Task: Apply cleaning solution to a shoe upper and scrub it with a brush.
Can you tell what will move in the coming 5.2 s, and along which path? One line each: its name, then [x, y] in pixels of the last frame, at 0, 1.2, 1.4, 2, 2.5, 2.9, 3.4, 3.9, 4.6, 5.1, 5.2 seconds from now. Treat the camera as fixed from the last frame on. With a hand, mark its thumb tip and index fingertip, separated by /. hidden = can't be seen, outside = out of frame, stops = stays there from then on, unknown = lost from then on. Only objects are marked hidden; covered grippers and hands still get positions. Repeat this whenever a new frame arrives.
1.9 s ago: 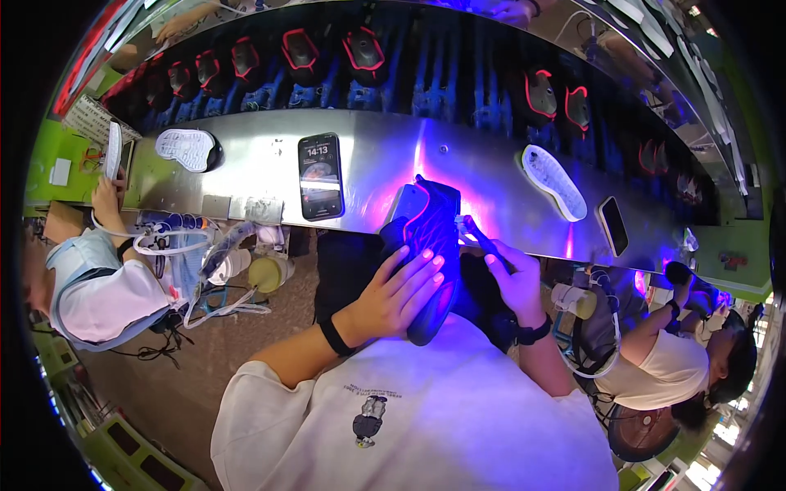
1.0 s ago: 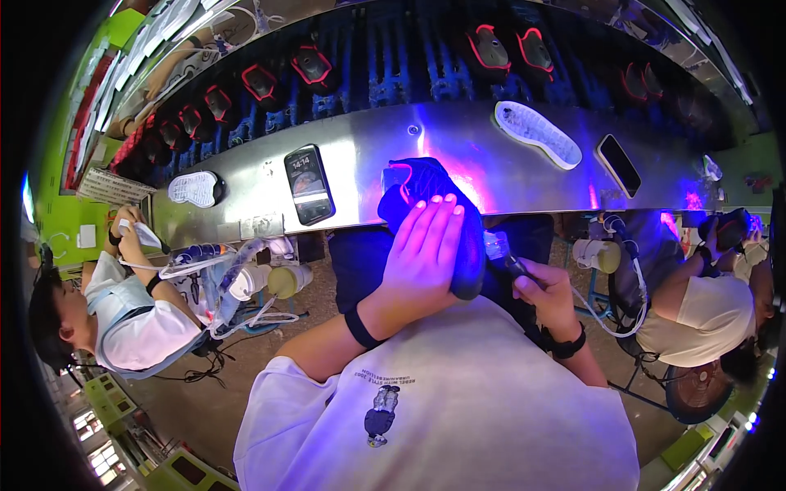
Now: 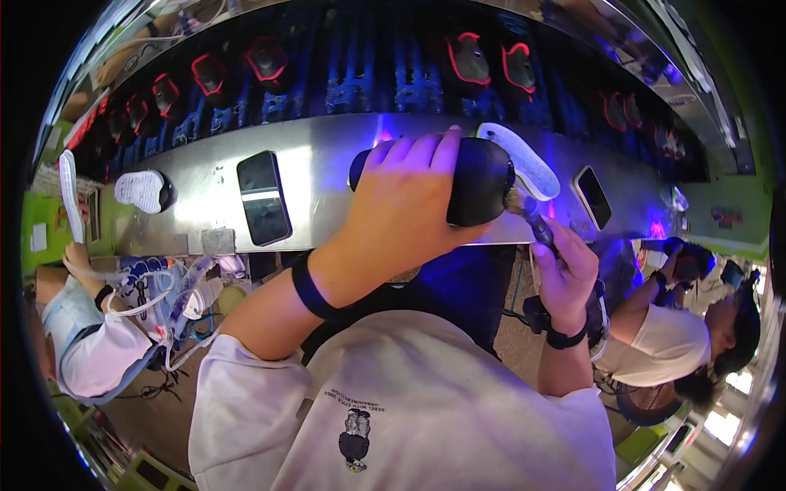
black-handled brush: [533, 218] [507, 230] [513, 267] [523, 295] [538, 286] [550, 247] [536, 270] [507, 258] [548, 197] [538, 187] [541, 192]
black shoe upper with red trim: [440, 179] [454, 271] [461, 262] [432, 260] [417, 269] [444, 245] [458, 264] [428, 211] [313, 61] hidden hidden
left hand: [461, 221]/[453, 126] [465, 287]/[458, 226] [470, 261]/[461, 223] [439, 247]/[424, 204] [392, 226]/[414, 234] [401, 229]/[458, 262] [423, 244]/[479, 291] [422, 240]/[424, 159] [331, 26]/[317, 21] [431, 39]/[412, 34] [426, 38]/[406, 38]
right hand: [528, 246]/[536, 219] [516, 258]/[517, 231] [515, 286]/[514, 262] [532, 316]/[526, 295] [547, 306]/[549, 282] [571, 273]/[570, 245] [535, 285]/[539, 257] [513, 274]/[515, 244] [542, 221]/[543, 205] [532, 217]/[537, 198] [533, 218]/[538, 200]

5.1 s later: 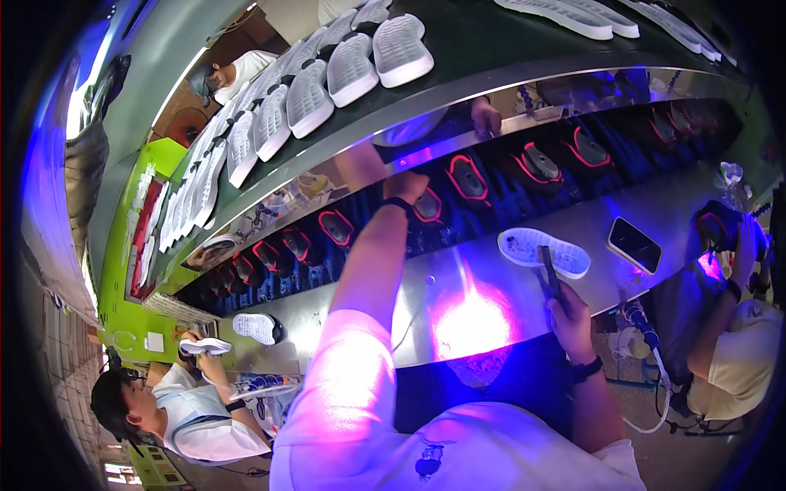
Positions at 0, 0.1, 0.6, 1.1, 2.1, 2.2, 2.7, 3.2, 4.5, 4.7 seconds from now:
black-handled brush: [550, 273] [555, 275] [554, 282] [555, 280] [490, 310] [489, 312] [501, 341] [520, 377] [561, 317] [543, 293]
black shoe upper with red trim: [467, 178] [467, 178] [467, 178] [435, 224] [441, 370] [440, 368] [444, 368] [449, 372] [475, 308] [471, 294]
black shoe upper with red trim: [424, 203] [420, 201] hidden hidden [347, 238] stops
left hand: [422, 179]/[409, 179] [415, 182]/[405, 185] [432, 157]/[421, 137] [418, 199]/[423, 198] [457, 404]/[450, 387] [456, 404]/[451, 387] [455, 405]/[455, 386] [471, 409]/[463, 375] [498, 336]/[471, 270] [463, 340]/[441, 271]
right hand: [551, 303]/[553, 283] [553, 303]/[555, 284] [554, 309]/[559, 289] [554, 303]/[558, 284] [498, 323]/[498, 307] [497, 325]/[497, 310] [506, 357]/[505, 342] [527, 392]/[523, 376] [561, 338]/[559, 314] [538, 324]/[540, 302]

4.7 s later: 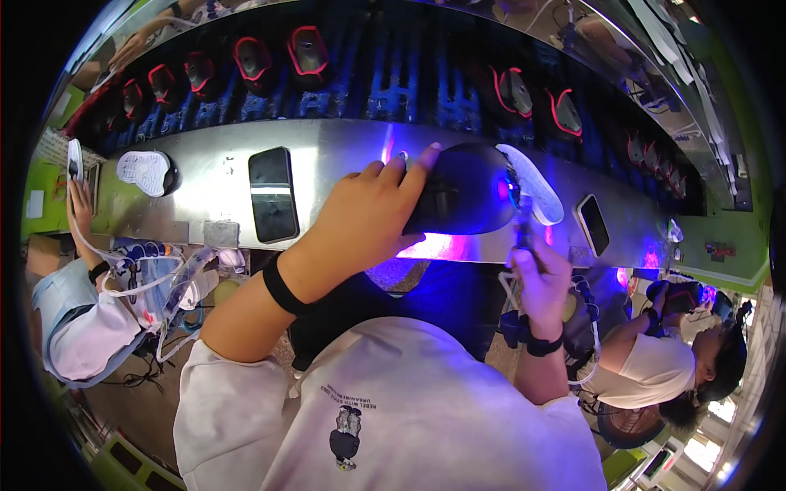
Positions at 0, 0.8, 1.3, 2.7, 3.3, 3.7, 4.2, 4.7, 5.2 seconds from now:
black-handled brush: [523, 223] [518, 243] [509, 240] [556, 272] [564, 261] [538, 268] [576, 281] [566, 308] [562, 303]
black shoe upper with red trim: [452, 190] [445, 270] [463, 285] [443, 272] [465, 261] [451, 269] [464, 270] [472, 271] [464, 268]
left hand: [416, 245]/[428, 146] [458, 316]/[455, 237] [475, 277]/[462, 238] [410, 218]/[443, 239] [425, 249]/[476, 296] [419, 267]/[482, 329] [423, 218]/[450, 221] [475, 252]/[456, 219] [460, 238]/[453, 216]
right hand: [509, 256]/[513, 232] [528, 270]/[521, 243] [515, 264]/[510, 246] [568, 299]/[571, 272] [575, 282]/[580, 255] [535, 289]/[537, 263] [583, 304]/[591, 276] [580, 328]/[588, 304] [577, 323]/[582, 300]

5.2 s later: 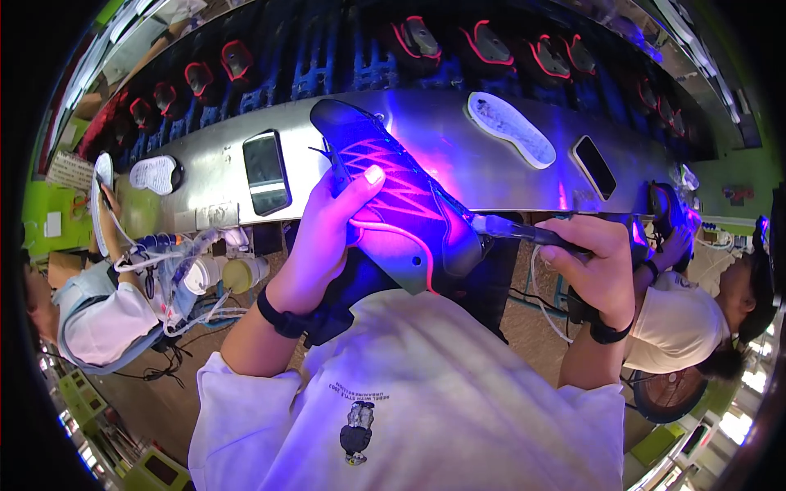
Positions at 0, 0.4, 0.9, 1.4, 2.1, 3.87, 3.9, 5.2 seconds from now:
black-handled brush: [518, 231] [516, 219] [499, 212] [525, 228] [487, 221] [528, 189] [528, 191] [462, 177]
black shoe upper with red trim: [393, 203] [355, 205] [338, 209] [366, 225] [373, 123] hidden hidden [259, 56]
black shoe upper with red trim: [488, 44] [488, 44] [488, 44] [488, 44] [488, 44] [472, 41] [472, 44] [402, 229]
left hand: [371, 170]/[379, 157] [342, 169]/[371, 166] [326, 171]/[356, 170] [345, 172]/[379, 173] [391, 133]/[380, 86] [453, 21]/[438, 15] [445, 24]/[430, 19] [417, 273]/[418, 241]
right hand: [543, 254]/[542, 224] [538, 240]/[536, 207] [530, 235]/[526, 201] [546, 246]/[544, 215] [496, 236]/[498, 212] [529, 215]/[532, 201] [526, 215]/[530, 201] [471, 191]/[472, 175]

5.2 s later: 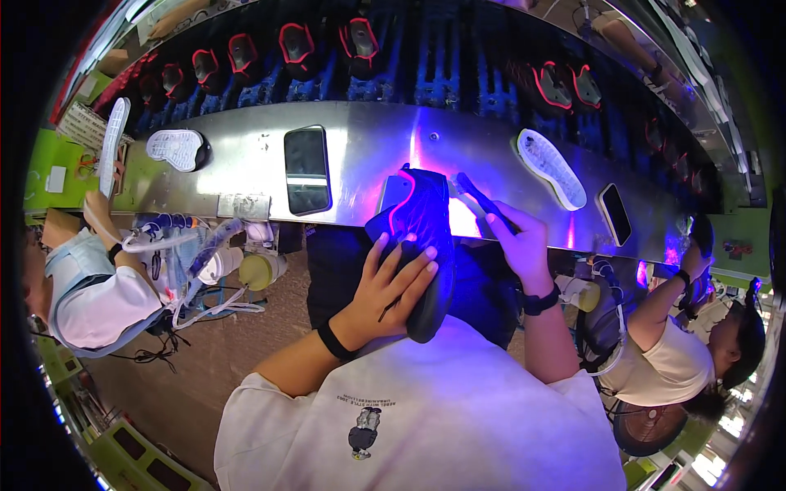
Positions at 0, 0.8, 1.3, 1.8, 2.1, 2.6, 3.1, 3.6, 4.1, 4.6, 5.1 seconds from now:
black-handled brush: [483, 203] [482, 255] [502, 287] [538, 296] [570, 267] [554, 211] [575, 197] [551, 234] [546, 253] [563, 293] [604, 245]
black shoe upper with red trim: [418, 248] [422, 244] [435, 244] [468, 228] [483, 209] [500, 176] [484, 215] [485, 246] [484, 244] [472, 236] [493, 243]
left hand: [426, 297]/[433, 263] [423, 296]/[440, 260] [466, 299]/[474, 242] [511, 268]/[525, 205] [527, 245]/[536, 174] [466, 209]/[488, 128] [489, 283]/[497, 180] [519, 246]/[507, 212] [522, 231]/[501, 205] [500, 208]/[491, 202] [489, 192]/[517, 218]
right hand: [490, 219]/[492, 202] [489, 273]/[485, 254] [510, 309]/[505, 288] [535, 322]/[537, 303] [571, 292]/[580, 270] [546, 229]/[543, 210] [579, 228]/[582, 199] [553, 254]/[554, 233] [553, 271]/[553, 252] [566, 314]/[567, 293] [609, 263]/[618, 236]

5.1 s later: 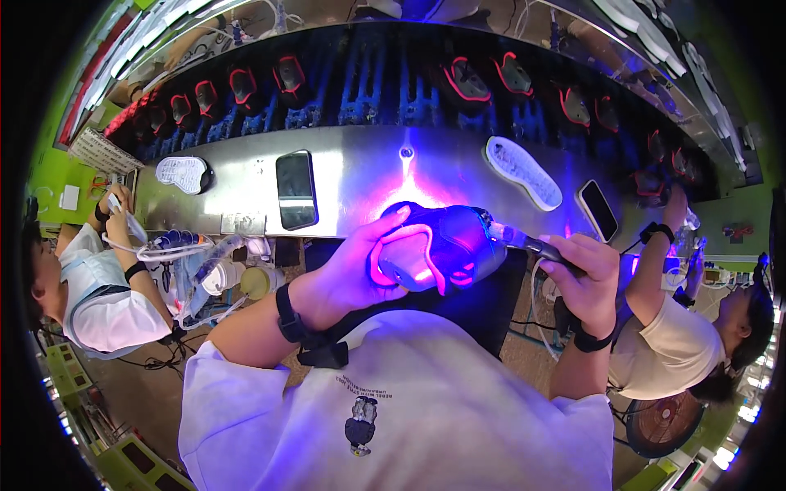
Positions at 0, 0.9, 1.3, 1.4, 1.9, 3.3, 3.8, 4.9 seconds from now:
black-handled brush: [533, 245] [507, 258] [485, 240] [508, 226] [525, 191] [532, 198] [532, 198] [471, 235]
black shoe upper with red trim: [432, 248] [427, 246] [415, 188] [385, 123] [305, 89] hidden hidden [327, 76]
black shoe upper with red trim: [513, 75] [513, 75] [513, 75] [513, 75] [513, 75] [504, 72] [507, 161] [419, 251]
left hand: [402, 206]/[434, 227] [385, 237]/[446, 264] [403, 181]/[412, 150] [395, 104]/[385, 92] [328, 48]/[329, 24] [475, 53]/[464, 53] [458, 158]/[447, 101] [419, 295]/[430, 271]
right hand: [543, 263]/[546, 235] [494, 268]/[499, 242] [490, 258]/[493, 233] [513, 254]/[517, 233] [518, 219]/[523, 199] [526, 224]/[536, 204] [524, 221]/[533, 201] [473, 251]/[476, 239]

